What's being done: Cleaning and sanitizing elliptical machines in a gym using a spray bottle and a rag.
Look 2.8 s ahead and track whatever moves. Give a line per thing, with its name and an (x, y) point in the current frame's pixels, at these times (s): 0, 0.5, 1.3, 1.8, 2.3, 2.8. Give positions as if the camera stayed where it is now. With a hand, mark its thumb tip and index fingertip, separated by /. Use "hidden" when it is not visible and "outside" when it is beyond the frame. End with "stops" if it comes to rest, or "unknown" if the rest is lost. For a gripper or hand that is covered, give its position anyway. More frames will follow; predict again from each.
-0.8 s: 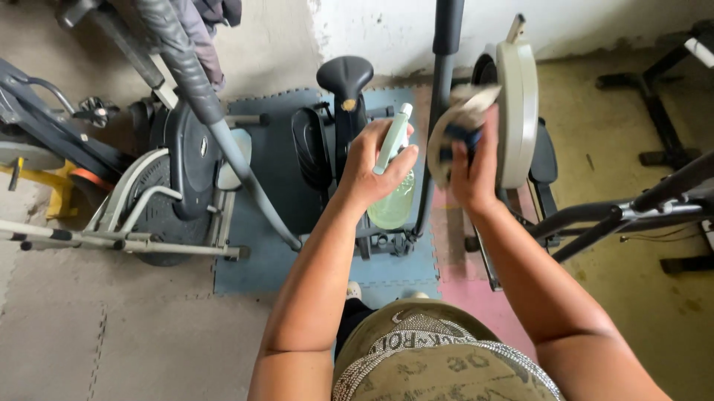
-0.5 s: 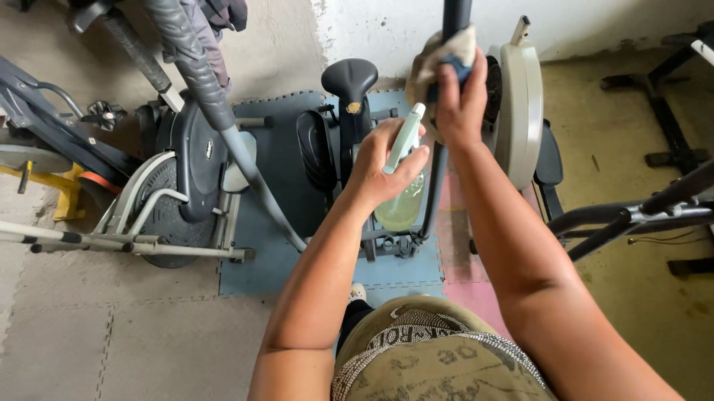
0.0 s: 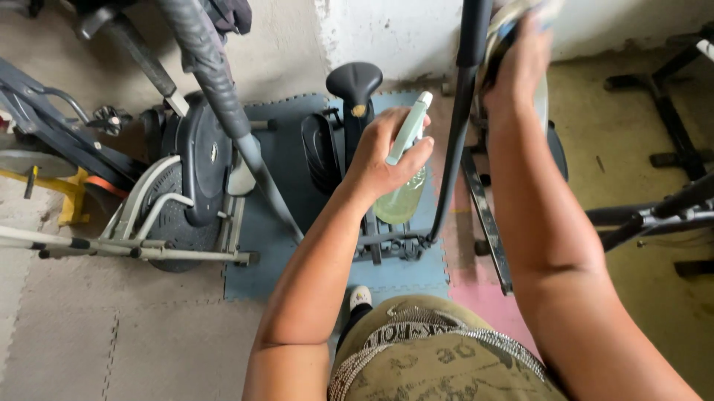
pale green spray bottle: (404, 173) (413, 133) (353, 216) (201, 246) (57, 252) (12, 203)
brown, beige and blue rag: (511, 33) (492, 86) (464, 166) (281, 185) (120, 157) hidden
left hand: (430, 141)/(425, 122) (442, 98)/(438, 77) (365, 182)/(356, 168) (197, 219)/(174, 207) (42, 222)/(27, 209) outside

